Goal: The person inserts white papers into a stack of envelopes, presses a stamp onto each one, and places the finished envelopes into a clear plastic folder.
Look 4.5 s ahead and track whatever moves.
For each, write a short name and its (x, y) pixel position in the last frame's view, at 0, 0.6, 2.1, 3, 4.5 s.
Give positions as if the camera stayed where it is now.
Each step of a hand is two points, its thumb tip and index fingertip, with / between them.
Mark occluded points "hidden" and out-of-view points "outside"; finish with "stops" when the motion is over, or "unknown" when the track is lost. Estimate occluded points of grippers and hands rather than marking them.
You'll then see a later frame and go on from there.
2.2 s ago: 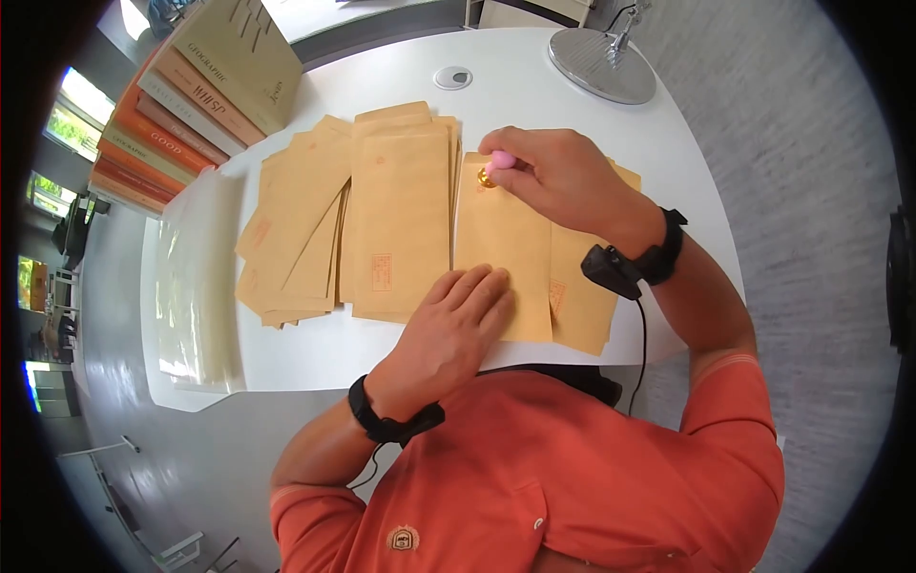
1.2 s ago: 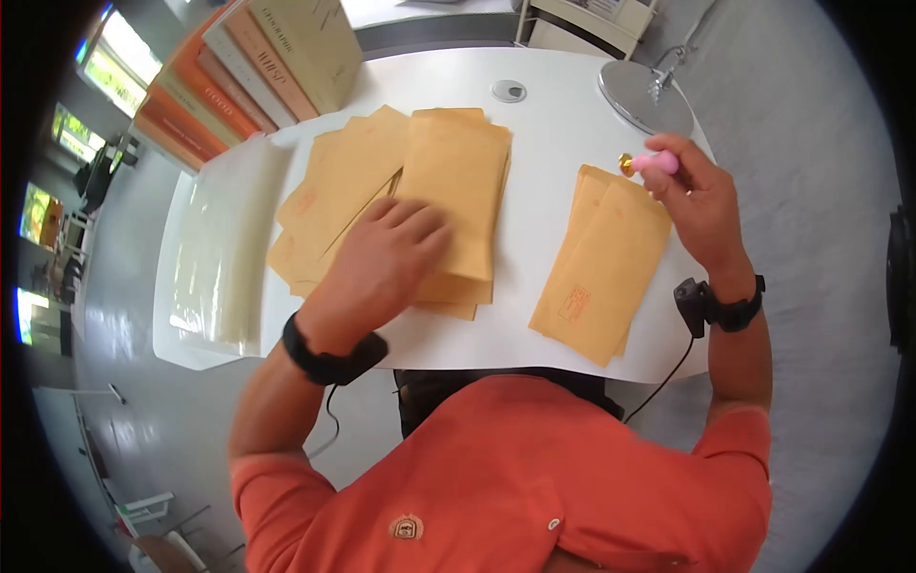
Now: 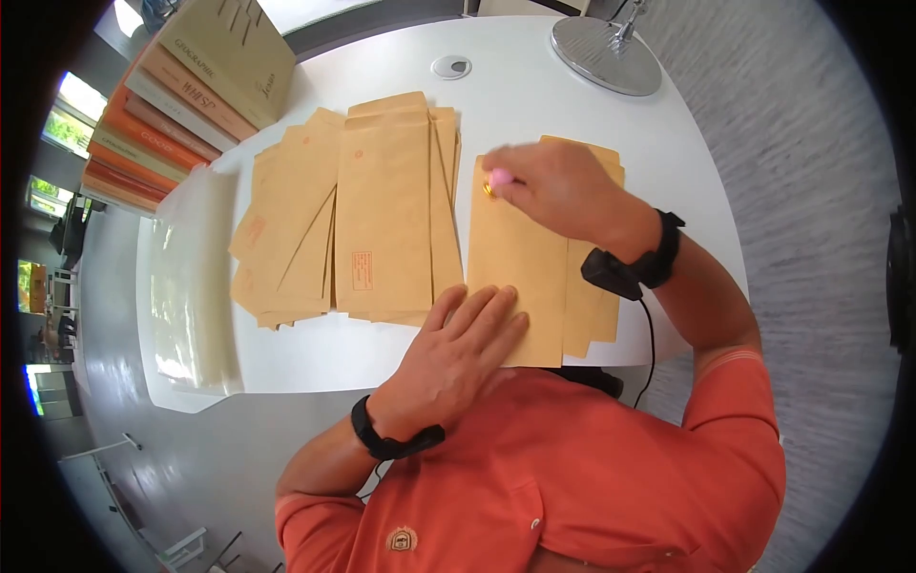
pink-handled brass stamp: (497, 180) (526, 162) (553, 186) (596, 177) (593, 178)
brown envelope: (518, 258) (529, 279) (405, 222) hidden hidden
brown envelope: (587, 301) (587, 301) (568, 263) (391, 210) hidden
brown envelope: hidden hidden hidden (581, 258) (406, 209)
left hand: (506, 372)/(522, 315) (497, 372)/(522, 336) (538, 367)/(566, 320) (459, 348)/(466, 281) (371, 304)/(397, 258)
right hand: (498, 177)/(493, 162) (529, 169)/(522, 151) (552, 191)/(555, 175) (595, 181)/(596, 167) (591, 181)/(592, 173)

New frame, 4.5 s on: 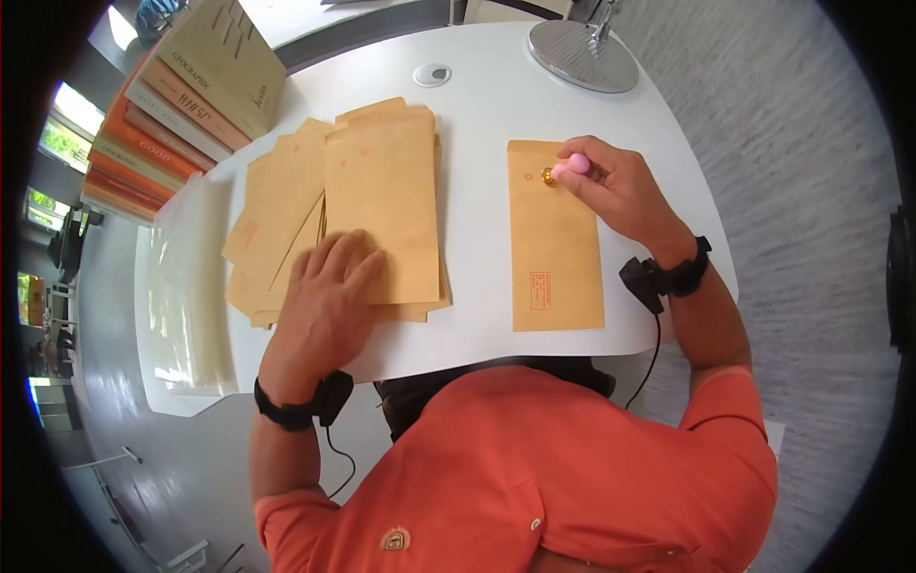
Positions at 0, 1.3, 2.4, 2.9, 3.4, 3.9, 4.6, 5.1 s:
pink-handled brass stamp: (567, 169) (530, 176) (596, 140) stops
brown envelope: (555, 241) (555, 256) (411, 233) (403, 228) (403, 228) (403, 228) hidden hidden
stack of brown envelopes: (386, 215) (386, 215) (386, 215) (386, 215) (386, 215) (380, 211) (415, 199) (429, 205)
fanned pile of brown envelopes: (276, 218) (276, 218) (276, 218) (290, 218) (290, 222) (296, 210) (315, 208) (322, 218)
left hand: (357, 299)/(381, 253) (535, 357)/(548, 305) (347, 329)/(374, 283) (272, 229)/(232, 196) (279, 247)/(254, 248) (288, 223)/(244, 219) (305, 192)/(315, 188) (312, 221)/(318, 198)
right hand: (565, 172)/(566, 165) (527, 183)/(538, 175) (590, 147)/(599, 132) (576, 215)/(577, 191) (472, 247)/(488, 228) (442, 220)/(462, 167) (443, 156)/(469, 122) (433, 162)/(417, 156)

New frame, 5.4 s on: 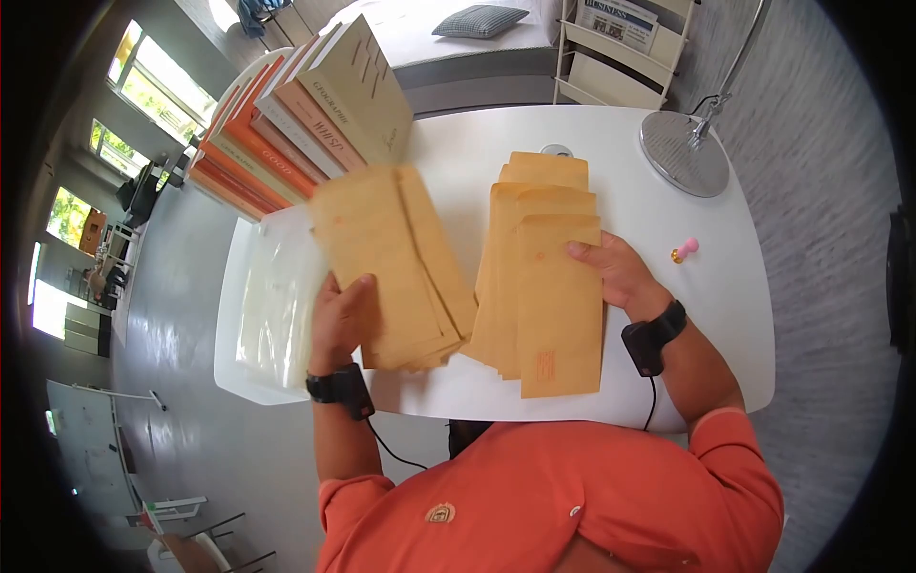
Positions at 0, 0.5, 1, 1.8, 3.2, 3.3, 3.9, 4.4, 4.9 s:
pink-handled brass stamp: (684, 249) (684, 249) (684, 249) (700, 195) stops
stack of brown envelopes: (541, 279) (519, 288) (534, 294) (529, 266) (519, 302) (518, 304) (533, 304) stops
fanned pile of brown envelopes: (389, 269) (494, 285) hidden hidden hidden hidden hidden hidden hidden
left hand: (365, 277)/(368, 254) (474, 293)/(463, 266) (528, 318)/(526, 283) (491, 295)/(504, 253) (437, 342)/(415, 292) (454, 346)/(428, 287) (463, 334)/(452, 296) (451, 338)/(450, 300) (466, 341)/(464, 296)
right hand: (569, 246)/(550, 230) (558, 254)/(541, 242) (577, 234)/(544, 242) (701, 191)/(698, 186) (584, 312)/(584, 276) (583, 318)/(581, 273) (591, 325)/(590, 274) stops

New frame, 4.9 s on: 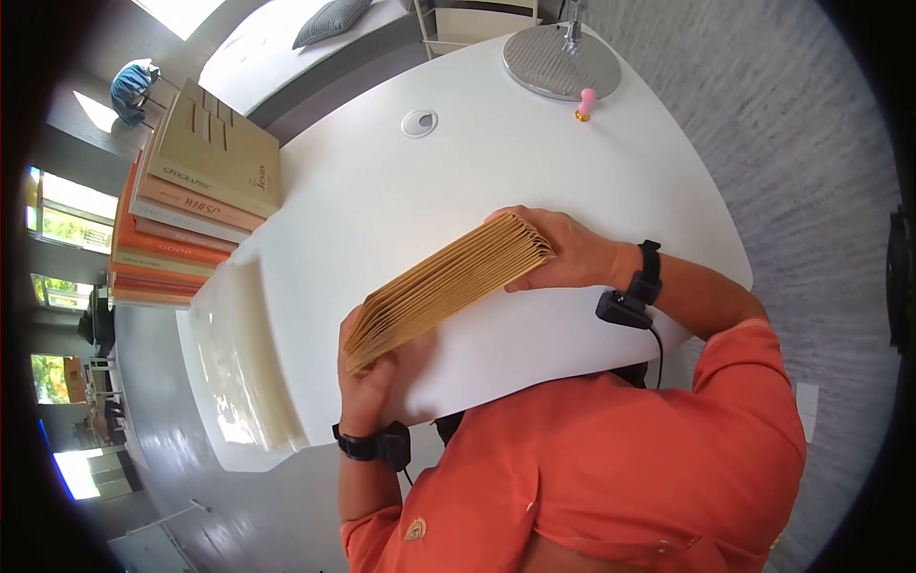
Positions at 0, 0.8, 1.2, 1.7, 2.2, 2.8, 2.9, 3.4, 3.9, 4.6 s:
stack of brown envelopes: (448, 286) (439, 272) (446, 232) (474, 221) (536, 222) (552, 211) (552, 211) (550, 219) (539, 229) (552, 227)
stack of clear plastic folders: (240, 355) (240, 355) (240, 355) (240, 355) (240, 355) (240, 355) (240, 355) (264, 357) (367, 291) (430, 263)
clear plastic snap folder: hidden hidden hidden hidden hidden hidden hidden (268, 354) (370, 284) (432, 257)
left hand: (389, 349)/(369, 305) (391, 338)/(390, 313) (407, 314)/(396, 275) (456, 312)/(455, 281) (470, 281)/(454, 246) (185, 380)/(181, 382) (194, 377)/(200, 384) (226, 364)/(227, 369) (303, 318)/(299, 315) (350, 294)/(336, 268)
right hand: (511, 286)/(486, 227) (510, 263)/(492, 227) (530, 165)/(487, 166) (501, 203)/(485, 171) (541, 190)/(527, 180) (610, 200)/(610, 169) (608, 199)/(611, 172) (566, 190)/(570, 166) (550, 198)/(556, 168) (580, 201)/(587, 189)

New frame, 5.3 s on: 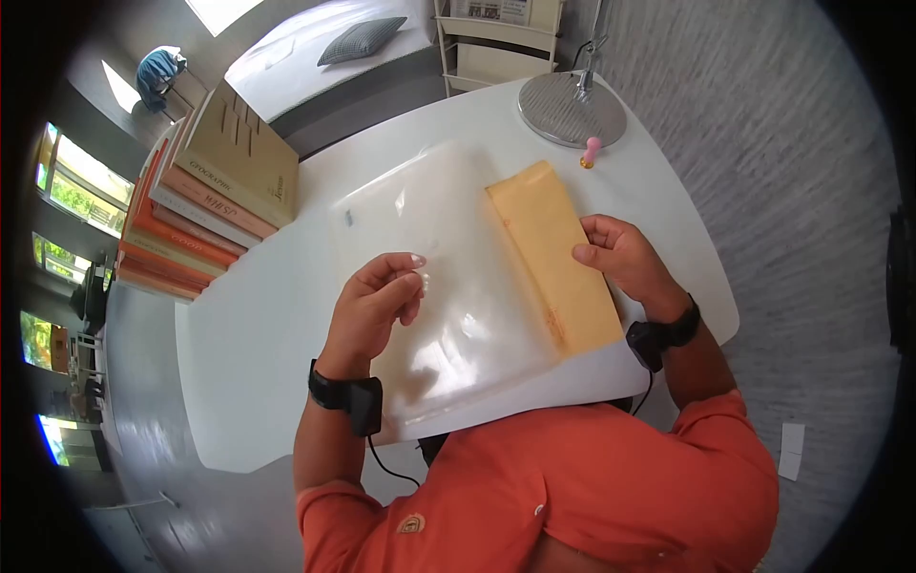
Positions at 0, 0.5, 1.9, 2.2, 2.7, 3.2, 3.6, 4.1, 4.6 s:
clear plastic snap folder: (441, 279) (443, 277) (431, 285) (433, 286) (433, 288) (434, 281) (419, 295) (408, 297) (397, 302)
brown envelope: (561, 258) (607, 214) (546, 263) (543, 265) (548, 273) (638, 193) (508, 246) (506, 248) (460, 323)
left hand: (409, 276)/(420, 264) (404, 280)/(401, 256) (402, 301)/(402, 310) (402, 302)/(402, 310) (395, 300)/(399, 306) (468, 299)/(507, 259) (417, 309)/(450, 290) (406, 314)/(423, 310) (410, 293)/(414, 263)
right hand: (578, 243)/(570, 231) (629, 203)/(608, 194) (575, 269)/(584, 247) (567, 285)/(574, 255) (565, 280)/(571, 233) (671, 204)/(639, 171) (525, 237)/(508, 225) (521, 244)/(512, 236) (447, 288)/(439, 281)

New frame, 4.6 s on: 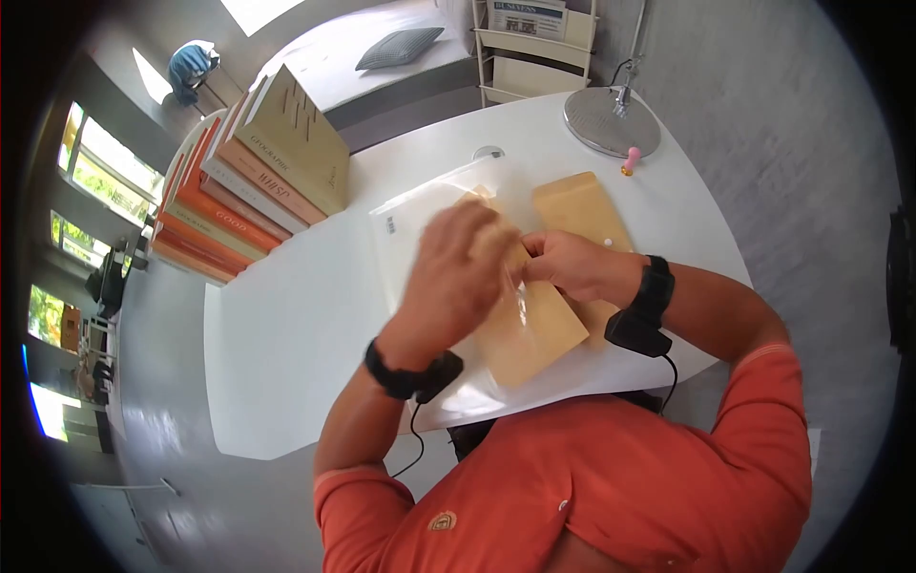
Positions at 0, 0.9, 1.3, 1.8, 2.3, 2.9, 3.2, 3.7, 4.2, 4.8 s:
clear plastic snap folder: (465, 279) (416, 269) (402, 283) (370, 284) (374, 269) (329, 315) (291, 350) (302, 326) stops
brown envelope: (515, 308) (412, 285) (384, 301) (328, 315) (316, 319) (266, 363) (251, 371) (279, 333) stops
brown envelope: hidden hidden hidden hidden hidden (577, 251) (577, 251) (577, 251) (600, 256) (628, 253)
left hand: (479, 271)/(489, 240) (387, 322)/(403, 294) (381, 330)/(390, 299) (358, 353)/(359, 320) (344, 343)/(345, 307) (297, 361)/(292, 335) (250, 371)/(251, 355) (294, 367)/(288, 342) (348, 345)/(347, 320) (574, 306)/(576, 283)
right hand: (508, 272)/(498, 267) (473, 306)/(470, 301) (463, 309)/(468, 308) (520, 232)/(515, 233) (537, 232)/(508, 234) (489, 290)/(483, 278) (553, 269)/(546, 258) (630, 226)/(636, 210) (621, 240)/(627, 232) (642, 227)/(644, 235)

